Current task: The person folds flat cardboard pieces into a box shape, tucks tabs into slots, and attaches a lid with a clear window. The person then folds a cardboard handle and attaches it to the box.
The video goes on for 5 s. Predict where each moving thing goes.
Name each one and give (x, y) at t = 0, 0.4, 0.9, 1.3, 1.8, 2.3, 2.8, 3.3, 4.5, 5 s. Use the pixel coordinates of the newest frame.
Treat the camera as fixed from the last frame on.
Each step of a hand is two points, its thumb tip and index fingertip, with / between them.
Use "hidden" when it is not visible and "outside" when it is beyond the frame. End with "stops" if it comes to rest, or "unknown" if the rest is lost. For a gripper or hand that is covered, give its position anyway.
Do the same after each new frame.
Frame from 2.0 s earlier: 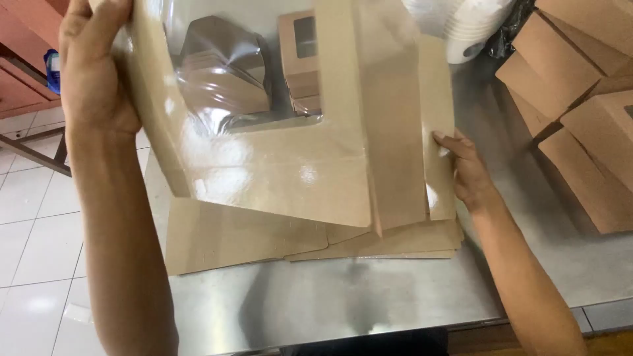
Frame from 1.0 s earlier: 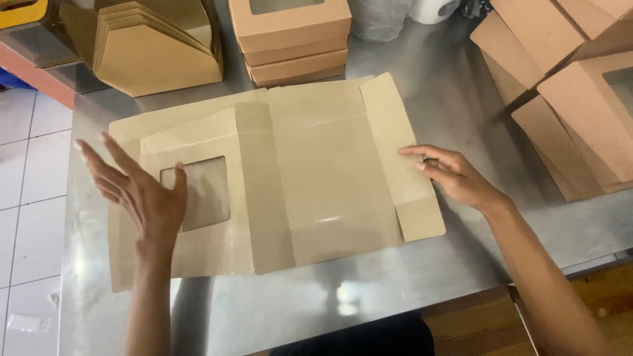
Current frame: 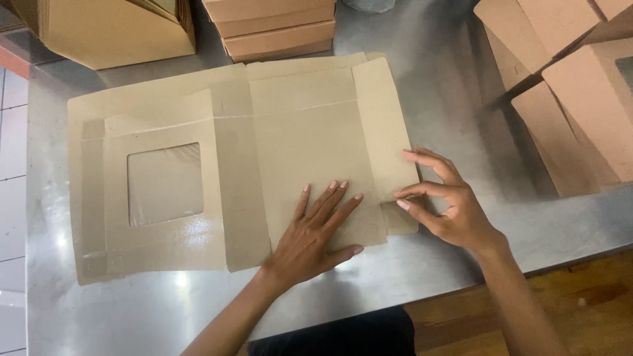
cardboard box blank with clear window: (247, 173) (236, 176) (211, 165) (214, 162) (213, 156) stops
left hand: (361, 250)/(362, 198) (342, 229)/(342, 181) (314, 169)/(324, 158) (317, 170)/(327, 145) (323, 170)/(335, 156) (324, 167)/(330, 170) (326, 175)/(333, 177) (323, 180)/(330, 178) (326, 184)/(339, 174) (329, 201)/(339, 178)
right hand: (401, 205)/(396, 198) (359, 208)/(356, 206) (356, 223)/(359, 205) (359, 200)/(350, 199) (350, 184)/(339, 184) (345, 187)/(349, 195) (342, 184)/(347, 194) (346, 185)/(346, 195) (349, 181)/(347, 189) (346, 182)/(347, 186)

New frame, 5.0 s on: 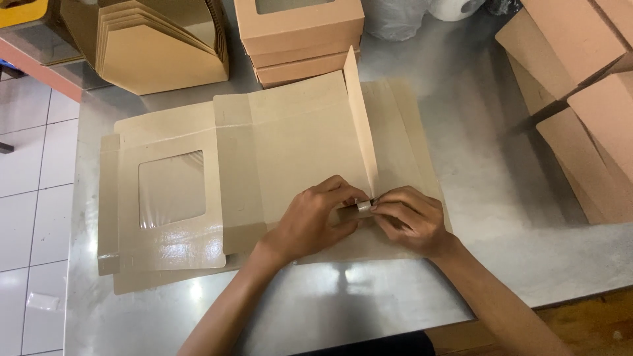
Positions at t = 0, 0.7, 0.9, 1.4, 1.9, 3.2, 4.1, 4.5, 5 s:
cardboard box blank with clear window: (245, 176) (244, 178) (242, 178) (242, 179) (238, 184) (233, 184) (239, 178) stops
left hand: (354, 223)/(364, 202) (359, 223)/(362, 214) (358, 216)/(359, 209) (360, 213)/(358, 217) (356, 214)/(354, 218) (357, 214)/(354, 220) (357, 210)/(355, 215) (353, 216)/(349, 222) (351, 218)/(352, 223)
right hand: (371, 206)/(371, 210) (368, 214)/(371, 209) (369, 218)/(372, 213) (372, 226)/(370, 219) (350, 234)/(359, 223) (356, 225)/(361, 226) (363, 216)/(364, 221) (358, 224)/(366, 225) (356, 226)/(360, 227)

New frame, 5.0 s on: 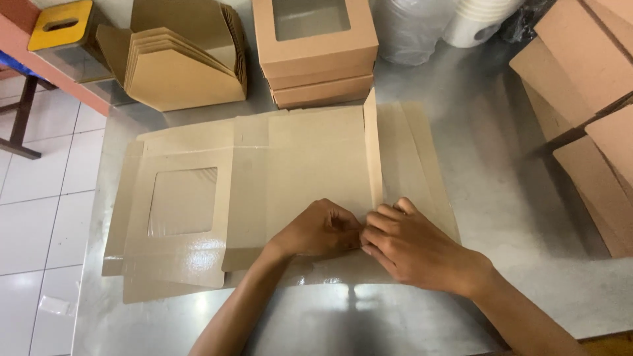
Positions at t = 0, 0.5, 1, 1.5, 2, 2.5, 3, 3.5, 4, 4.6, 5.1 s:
cardboard box blank with clear window: (250, 194) (250, 193) (255, 194) (255, 193) (254, 187) (254, 186) (250, 188) (255, 199) (269, 208) (279, 228) (283, 222)
left hand: (361, 238)/(362, 244) (367, 237)/(367, 242) (362, 256)/(359, 235) (356, 243)/(356, 247) (358, 238)/(358, 249) (353, 232)/(353, 244) (351, 236)/(355, 234) (363, 248)/(375, 241) (326, 275)/(312, 236) (192, 247)/(142, 234) (184, 249)/(122, 241)
right hand: (366, 246)/(369, 248) (367, 249)/(376, 251) (374, 244)/(379, 238) (376, 245)/(379, 241) (371, 237)/(376, 240) (370, 231)/(374, 240) (365, 236)/(368, 233) (396, 177)/(400, 159) (421, 166)/(406, 145) (418, 172)/(415, 157) (438, 159)/(427, 151)

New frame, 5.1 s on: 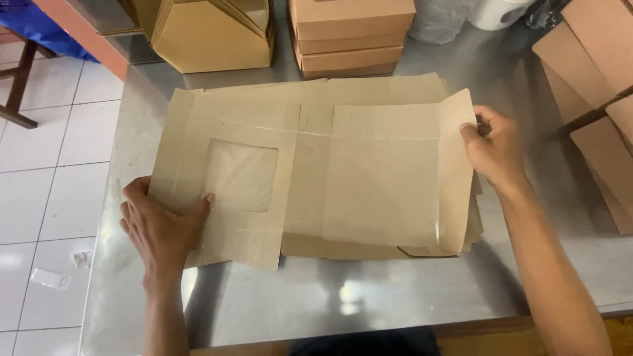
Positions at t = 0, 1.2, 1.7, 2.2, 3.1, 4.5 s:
cardboard box blank with clear window: (312, 180) (322, 169) (332, 146) (369, 121) (363, 130) (355, 124)
left hand: (210, 202)/(150, 189) (204, 149)/(158, 116) (221, 12)/outside unknown
right hand: (467, 127)/(456, 120) (451, 144)/(438, 138) (444, 211)/(420, 188) (369, 243)/(362, 227) (311, 206)/(304, 176) (305, 217)/(299, 217)

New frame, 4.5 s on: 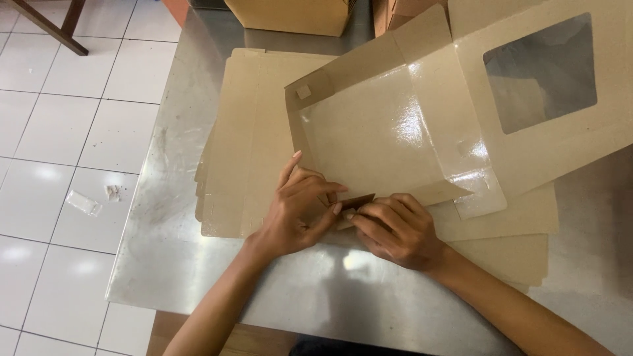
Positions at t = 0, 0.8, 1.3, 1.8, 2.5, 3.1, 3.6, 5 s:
cardboard box blank with clear window: (443, 129) (449, 124) (449, 122) (454, 130) (453, 129) (454, 134) (457, 145) (460, 147)
left hand: (338, 204)/(345, 194) (347, 206)/(347, 208) (343, 212)/(349, 207) (354, 234)/(353, 211) (349, 230)/(350, 212) (347, 227)/(348, 221) (346, 220)/(354, 218) (342, 217)/(346, 223)
right hand: (357, 218)/(351, 219) (359, 222)/(358, 230) (360, 213)/(359, 224) (361, 215)/(360, 226) (360, 214)/(355, 222) (369, 229)/(363, 214) (366, 230)/(358, 219) (354, 227)/(356, 227)

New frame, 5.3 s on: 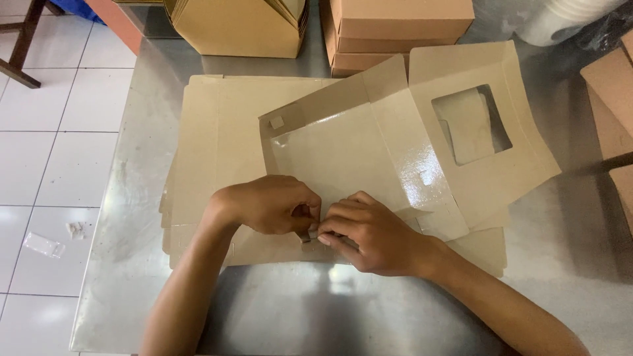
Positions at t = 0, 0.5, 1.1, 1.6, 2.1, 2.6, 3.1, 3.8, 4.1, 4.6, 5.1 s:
cardboard box blank with clear window: (410, 158) (415, 158) (419, 159) (420, 162) (421, 164) (424, 167) (430, 173) (419, 177) (411, 172) (401, 166) (395, 166)
left hand: (307, 225)/(307, 234) (310, 227)/(311, 234) (318, 233)/(311, 240) (316, 239)/(327, 242) (313, 238)/(320, 243) (312, 236)/(321, 239) (313, 222)/(329, 211) (283, 227)/(284, 224) (353, 239)/(350, 211) (364, 237)/(369, 241) (353, 241)/(352, 250)
right hand: (322, 238)/(324, 240) (319, 239)/(320, 242) (327, 242)/(332, 249) (328, 245)/(335, 253) (331, 248)/(341, 258) (327, 253)/(333, 248) (326, 248)/(328, 241) (463, 271)/(453, 262) (433, 258)/(423, 241) (438, 217)/(429, 215) (421, 223)/(411, 221)

